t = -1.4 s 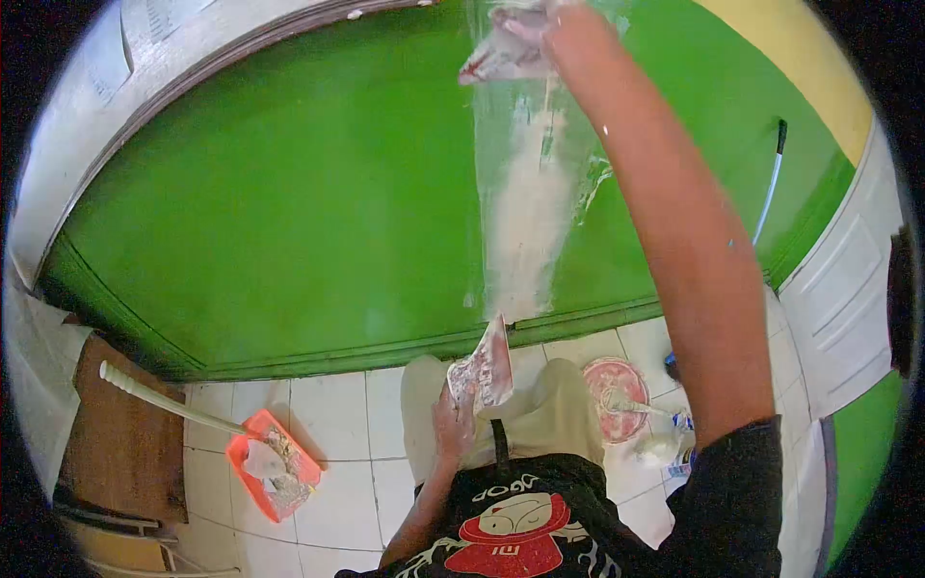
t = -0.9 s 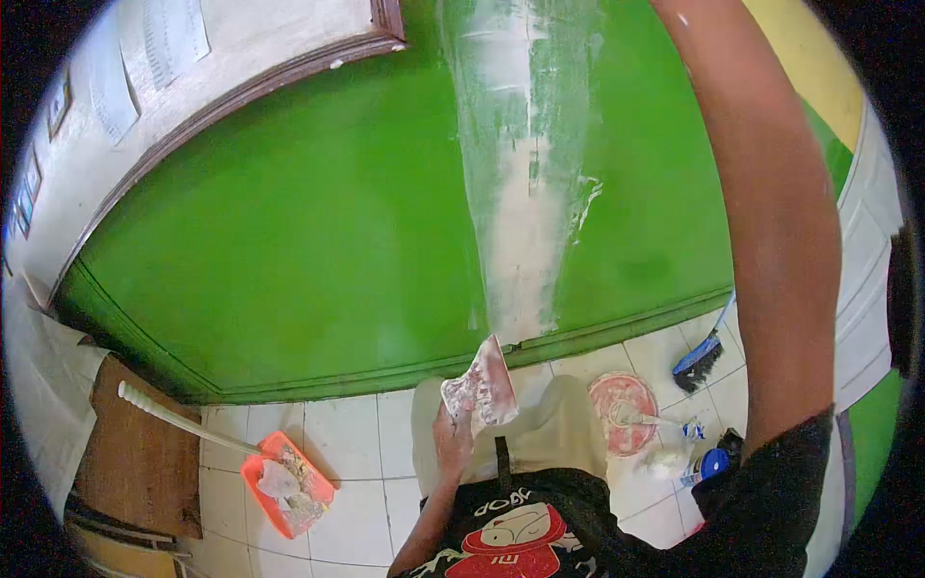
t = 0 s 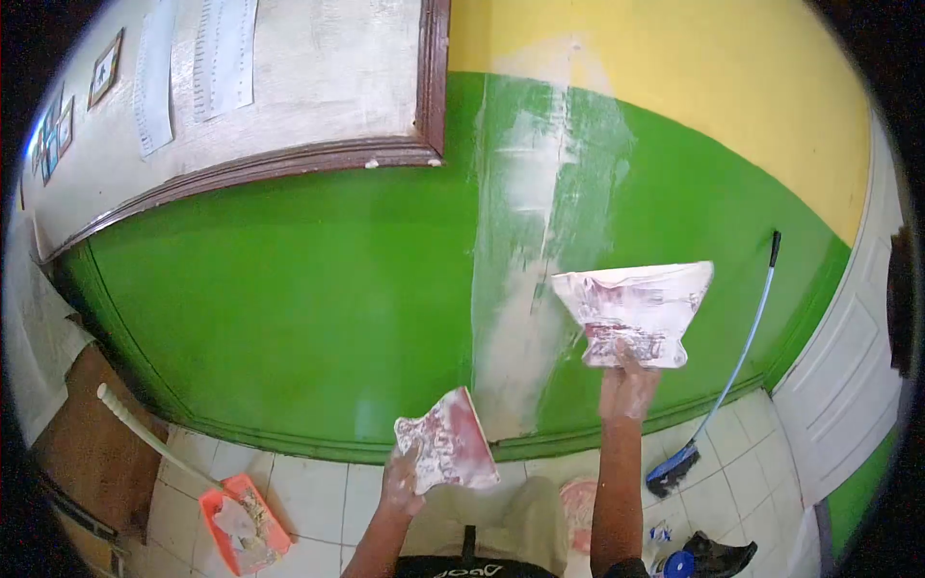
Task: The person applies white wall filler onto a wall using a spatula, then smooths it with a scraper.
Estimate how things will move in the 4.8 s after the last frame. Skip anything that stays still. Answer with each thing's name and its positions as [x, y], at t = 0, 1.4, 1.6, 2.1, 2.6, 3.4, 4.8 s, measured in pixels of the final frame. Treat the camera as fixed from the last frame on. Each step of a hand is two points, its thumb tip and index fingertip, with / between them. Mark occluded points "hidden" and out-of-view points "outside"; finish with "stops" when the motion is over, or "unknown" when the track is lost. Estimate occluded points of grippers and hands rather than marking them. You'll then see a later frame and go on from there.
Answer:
small putty-covered red spatula: [447, 444] [463, 473] [453, 466] [449, 461] [449, 468] [455, 462] [441, 460]
wide putty-covered scraper: [634, 311] [562, 174] [525, 245] [509, 351] [530, 168] [619, 152] [531, 184]
left hand: [412, 444]/[421, 430] [434, 500]/[438, 470] [428, 463]/[433, 455] [424, 454]/[431, 446] [421, 476]/[424, 471] [434, 482]/[434, 452] [422, 451]/[428, 446]
right hand: [620, 347]/[626, 330] [569, 203]/[565, 165] [521, 273]/[525, 237] [503, 376]/[507, 353] [551, 188]/[526, 175] [631, 171]/[622, 146] [559, 208]/[532, 201]

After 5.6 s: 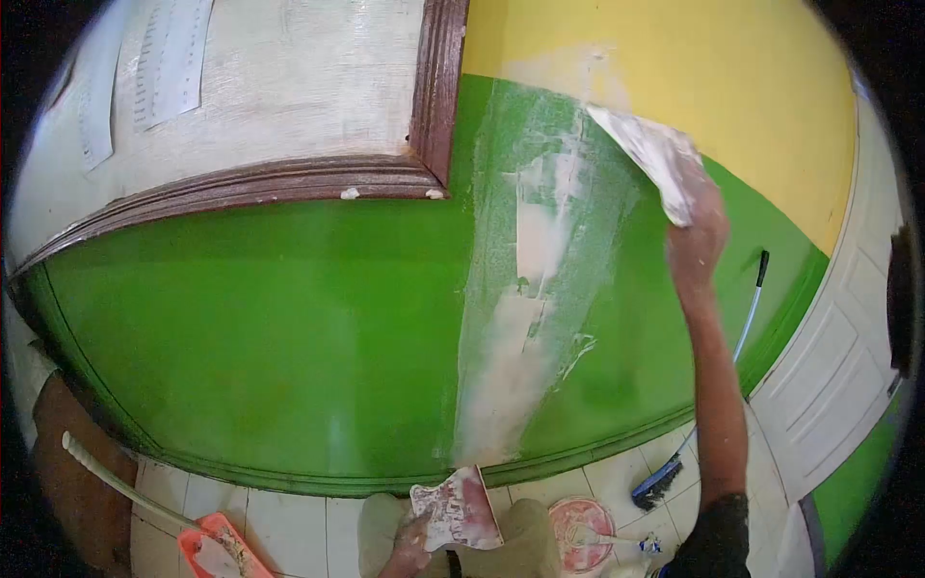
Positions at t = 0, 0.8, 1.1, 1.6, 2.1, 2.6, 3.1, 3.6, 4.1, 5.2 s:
small putty-covered red spatula: [458, 512] [449, 512] [452, 501] [442, 513] [447, 515] [452, 518] [450, 520] [430, 526] [509, 503] [541, 525]
wide putty-covered scraper: [653, 156] [535, 306] [532, 316] [552, 355] [551, 172] [521, 320] [500, 420] [581, 520] [620, 541] [586, 558]
left hand: [403, 514]/[431, 507] [411, 515]/[421, 506] [418, 500]/[429, 492] [427, 536]/[420, 515] [410, 514]/[421, 510] [432, 540]/[430, 519] [419, 523]/[432, 516] [401, 527]/[413, 514] [491, 499]/[499, 493] [538, 512]/[533, 515]
right hand: [671, 195]/[671, 160] [525, 336]/[540, 301] [524, 344]/[534, 311] [542, 383]/[558, 356] [549, 207]/[552, 170] [508, 350]/[517, 320] [498, 445]/[496, 423] [597, 524]/[592, 516] [626, 552]/[626, 547] [598, 558]/[606, 559]

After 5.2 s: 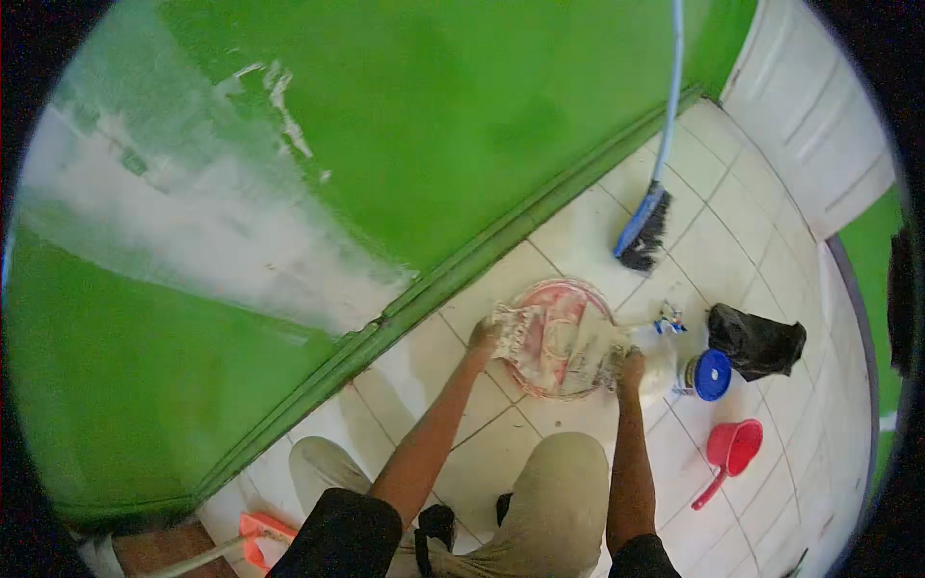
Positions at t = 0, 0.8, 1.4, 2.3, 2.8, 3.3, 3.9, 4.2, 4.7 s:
small putty-covered red spatula: [517, 334] [474, 339] [460, 348] [440, 378] [414, 404] [403, 385] [413, 396] [419, 404] [420, 410]
wide putty-covered scraper: [597, 354] [566, 353] [563, 363] [507, 330] [496, 374] [533, 340] [550, 363] [515, 370] [522, 373]
left hand: [502, 319]/[502, 323] [450, 335]/[452, 336] [438, 334]/[440, 336] [428, 385]/[436, 369] [403, 414]/[411, 391] [400, 400]/[398, 378] [408, 407]/[406, 387] [408, 410]/[412, 388] [402, 411]/[417, 392]
right hand: [612, 351]/[623, 348] [581, 341]/[575, 338] [579, 352]/[578, 346] [506, 369]/[507, 361] [483, 405]/[474, 391] [535, 376]/[539, 356] [551, 370]/[554, 360] [481, 398]/[474, 375] [454, 409]/[439, 391]

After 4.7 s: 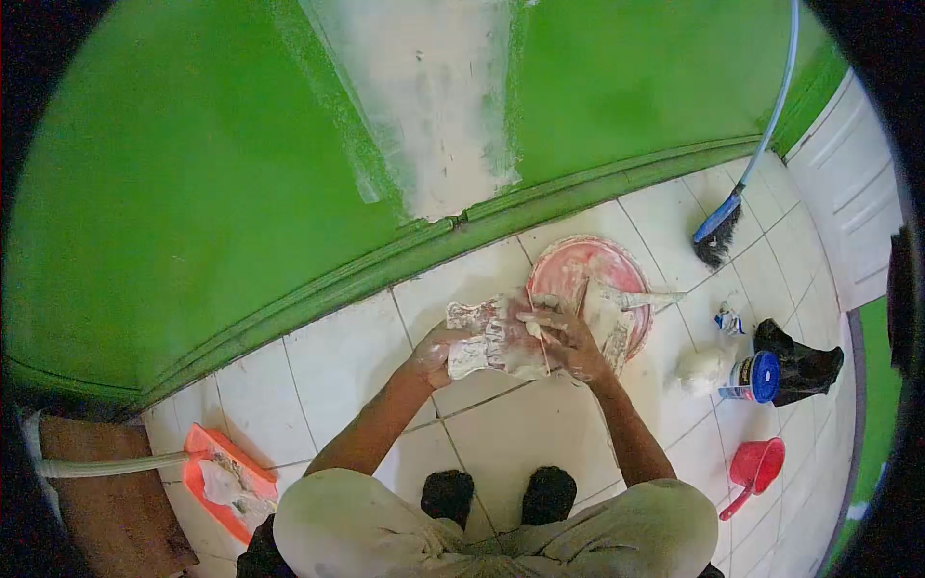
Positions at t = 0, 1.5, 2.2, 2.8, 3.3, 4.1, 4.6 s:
small putty-covered red spatula: [494, 337] [415, 332] [415, 327] [412, 332] [413, 335] stops
left hand: [473, 331]/[492, 313] [389, 343]/[416, 318] [389, 331]/[407, 312] [389, 340]/[402, 311] [394, 343]/[403, 320] [395, 344]/[405, 318] [390, 350]/[402, 325]
right hand: [541, 342]/[527, 315] [476, 238]/[467, 226] [471, 226]/[463, 223] [473, 218]/[470, 222] [453, 216]/[454, 215] [474, 224]/[468, 238] [459, 234]/[457, 226]

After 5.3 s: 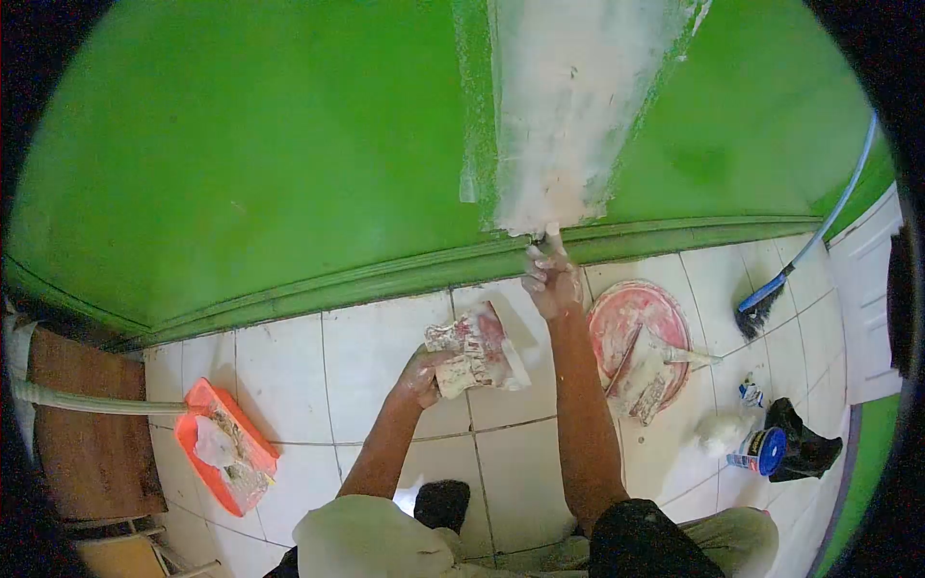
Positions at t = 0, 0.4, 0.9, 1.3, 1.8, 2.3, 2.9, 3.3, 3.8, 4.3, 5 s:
small putty-covered red spatula: [476, 351] [475, 351] [475, 351] [474, 352] [475, 351] [475, 353] [475, 353] [469, 344] [455, 335] [458, 331] [437, 329]
left hand: [454, 353]/[469, 335] [456, 354]/[469, 332] [455, 352]/[467, 338] [453, 350]/[468, 333] [452, 353]/[465, 335] [452, 354]/[467, 336] [451, 356]/[467, 338] [446, 351]/[462, 324] [411, 341]/[441, 319] [418, 331]/[443, 322] [404, 335]/[422, 326]
right hand: [546, 259]/[547, 226] [535, 249]/[527, 259] [533, 250]/[534, 257] [538, 240]/[539, 244] [541, 239]/[540, 246] [533, 250]/[533, 237] [539, 249]/[538, 232] [565, 294]/[555, 257] [501, 356]/[486, 309] [489, 332]/[499, 284] [494, 340]/[498, 297]

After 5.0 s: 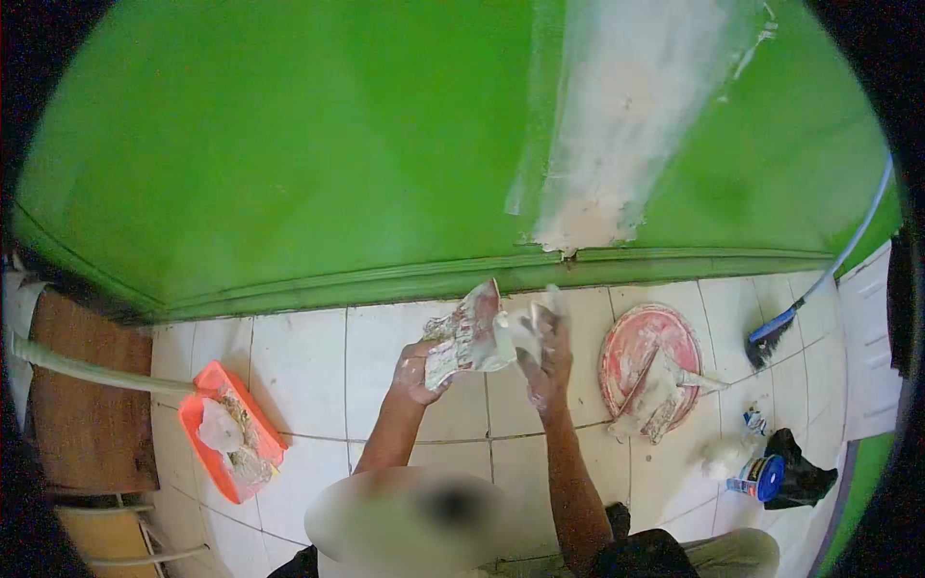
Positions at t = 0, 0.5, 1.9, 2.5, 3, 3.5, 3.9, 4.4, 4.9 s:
small putty-covered red spatula: [468, 335] [475, 336] [413, 337] [443, 332] [508, 340] [498, 327] [501, 326] [506, 345] [443, 345]
wide putty-covered scraper: [653, 396] [653, 396] [653, 396] [653, 396] [652, 391] [656, 395] [642, 371] [555, 351] [583, 317]
left hand: [436, 338]/[453, 331] [439, 336]/[461, 330] [377, 341]/[397, 332] [415, 341]/[433, 329] [482, 347]/[499, 335] [485, 341]/[486, 322] [488, 343]/[490, 325] [497, 359]/[502, 339] [433, 358]/[440, 350]
right hand: [525, 350]/[533, 309] [508, 367]/[505, 319] [432, 367]/[438, 324] [492, 391]/[488, 360] [640, 410]/[673, 407] [666, 408]/[673, 401] [663, 400]/[661, 385] [559, 369]/[580, 356] [595, 340]/[600, 328]

